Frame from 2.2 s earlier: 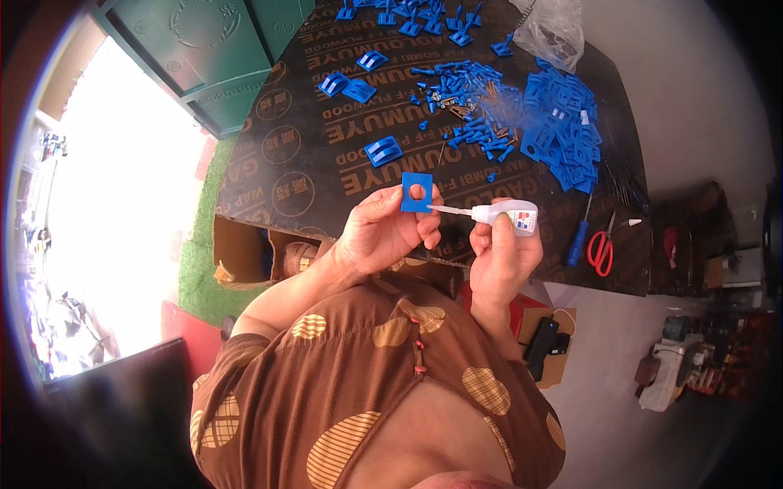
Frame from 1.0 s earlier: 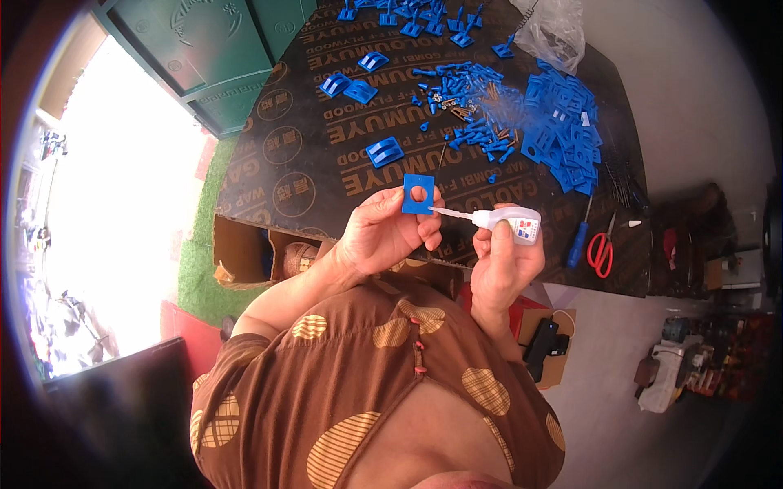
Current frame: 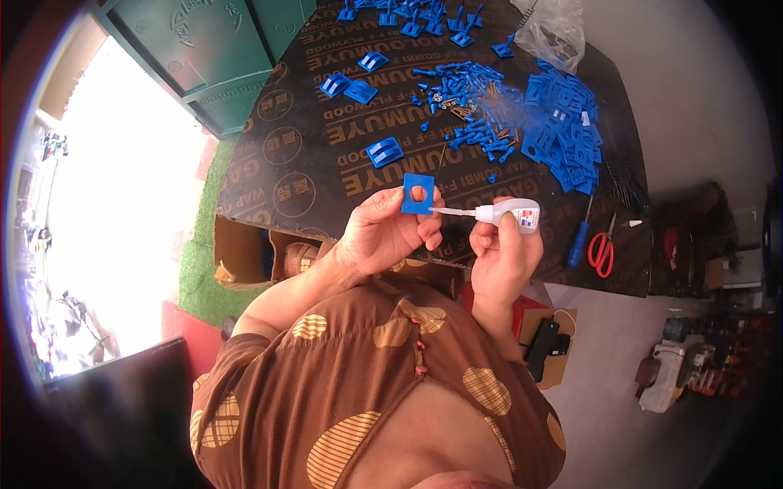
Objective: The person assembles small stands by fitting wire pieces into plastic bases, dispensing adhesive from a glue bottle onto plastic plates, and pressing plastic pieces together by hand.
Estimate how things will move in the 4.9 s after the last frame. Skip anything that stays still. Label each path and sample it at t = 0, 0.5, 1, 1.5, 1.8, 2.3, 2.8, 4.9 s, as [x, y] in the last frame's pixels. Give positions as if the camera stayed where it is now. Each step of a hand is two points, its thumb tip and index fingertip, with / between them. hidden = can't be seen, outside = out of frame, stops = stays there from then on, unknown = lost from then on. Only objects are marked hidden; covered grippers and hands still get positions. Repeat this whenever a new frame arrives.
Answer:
flat blue plate with round hole: [418, 194] [415, 193] [406, 194] [401, 185] [399, 186] [404, 184] [410, 190] [415, 99]
white glue bottle: [508, 214] [499, 207] [507, 211] [595, 248] [642, 263] [630, 240] stops
blue ribbed plastic base: [384, 152] [384, 152] [384, 152] [384, 152] [384, 152] [384, 152] [384, 152] [446, 127]
left hand: [394, 188]/[419, 195] [392, 189]/[418, 196] [379, 191]/[413, 195] [381, 182]/[414, 183] [379, 183]/[413, 182] [385, 183]/[418, 183] [384, 188]/[420, 190] [405, 98]/[423, 99]
right hand: [506, 215]/[501, 201] [512, 215]/[505, 196] [524, 222]/[493, 196] [589, 256]/[580, 229] [633, 260]/[631, 246] [619, 237]/[626, 234] [637, 268]/[649, 271] [460, 129]/[446, 124]

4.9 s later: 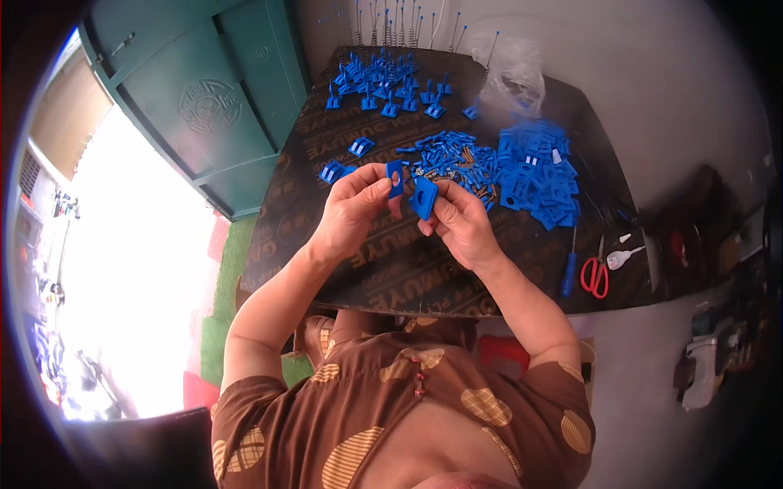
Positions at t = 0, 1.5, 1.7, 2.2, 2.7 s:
flat blue plate with round hole: [395, 178] [350, 245] [352, 226] [413, 173] [436, 187]
blue ribbed plastic base: [423, 198] [363, 235] hidden hidden hidden
blue ribbed plastic base: [350, 171] [357, 174] [377, 172] [447, 183] [446, 191]
left hand: [386, 180]/[402, 178] [332, 250]/[352, 247] [333, 229]/[365, 223] [400, 171]/[420, 173] [426, 197]/[429, 175]
right hand: [436, 197]/[425, 194] [358, 177]/[368, 166] [379, 169]/[381, 176] [462, 181]/[447, 180] [452, 198]/[450, 184]

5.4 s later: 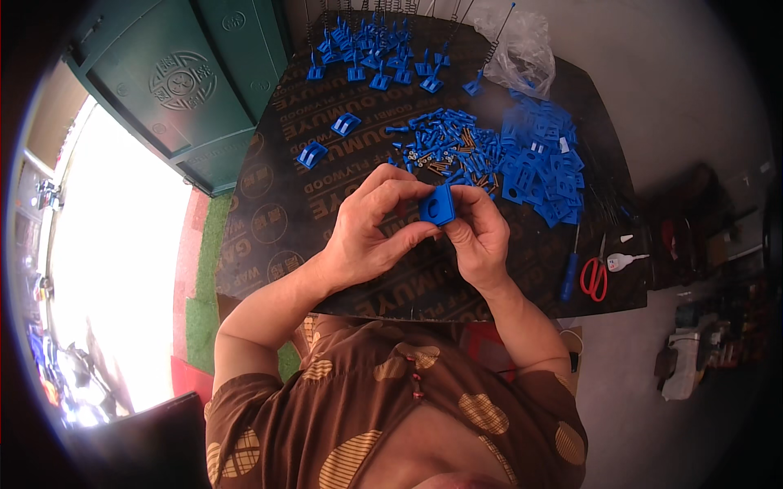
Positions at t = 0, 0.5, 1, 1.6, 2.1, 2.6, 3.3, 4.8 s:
left hand: [434, 233]/[432, 193] [433, 235]/[432, 192] [433, 236]/[432, 193] [434, 241]/[432, 193] [434, 241]/[434, 189] [429, 235]/[427, 188] [420, 224]/[420, 183] [419, 218]/[421, 183]
right hand: [444, 221]/[444, 194] [443, 222]/[445, 195] [443, 223]/[443, 196] [447, 219]/[443, 195] [459, 216]/[448, 190] [452, 218]/[443, 188] [476, 200]/[439, 184] [458, 193]/[433, 193]

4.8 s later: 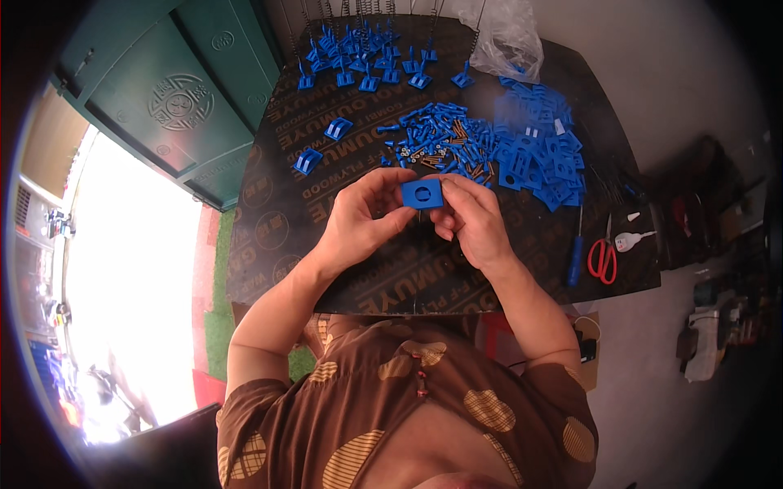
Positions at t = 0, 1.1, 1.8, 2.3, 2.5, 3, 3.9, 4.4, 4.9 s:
flat blue plate with round hole: [422, 193] [415, 197] [413, 199] [413, 201] [413, 203] [413, 204] [412, 209] stops
blue ribbed plastic base: [422, 194] [415, 198] [413, 200] [413, 202] [413, 204] [413, 205] stops
left hand: [412, 212]/[412, 177] [390, 192]/[405, 185] [395, 194]/[403, 188] [398, 195]/[404, 190] [398, 197]/[404, 192] [400, 197]/[404, 193] [397, 203]/[401, 196] stops
right hand: [449, 183]/[425, 186] [441, 183]/[421, 189] [431, 190]/[418, 192] [426, 192]/[416, 194] [426, 194]/[416, 196] [425, 196]/[417, 198] [421, 201]/[414, 197] stops

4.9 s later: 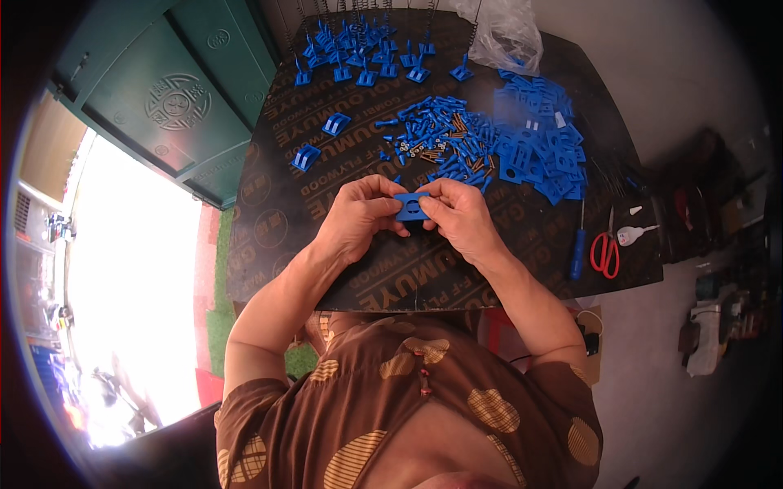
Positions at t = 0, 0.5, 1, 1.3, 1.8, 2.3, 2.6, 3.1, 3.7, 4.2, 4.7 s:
flat blue plate with round hole: [412, 207] [413, 205] [416, 202] [415, 202] [415, 204] [415, 205] [415, 205] [416, 204] [417, 205] [421, 203] [427, 200]
blue ribbed plastic base: [412, 207] [413, 205] [416, 202] [415, 202] [415, 203] [415, 204] [415, 203] [416, 203] [417, 203] [421, 201] [427, 199]
left hand: [399, 200]/[400, 194] [399, 200]/[401, 194] [402, 191]/[409, 193] [403, 193]/[409, 196] [402, 196]/[404, 200] [402, 196]/[405, 200] [403, 196]/[406, 200] [404, 196]/[407, 200] [406, 196]/[408, 199] [411, 196]/[413, 199] [417, 193]/[416, 197]
right hand: [421, 199]/[414, 196] [423, 198]/[416, 196] [426, 196]/[420, 194] [425, 194]/[419, 193] [424, 196]/[418, 194] [424, 198]/[418, 196] [424, 196]/[418, 194] [425, 196]/[419, 193] [426, 195]/[420, 193] [432, 194]/[427, 194] [437, 190]/[432, 188]

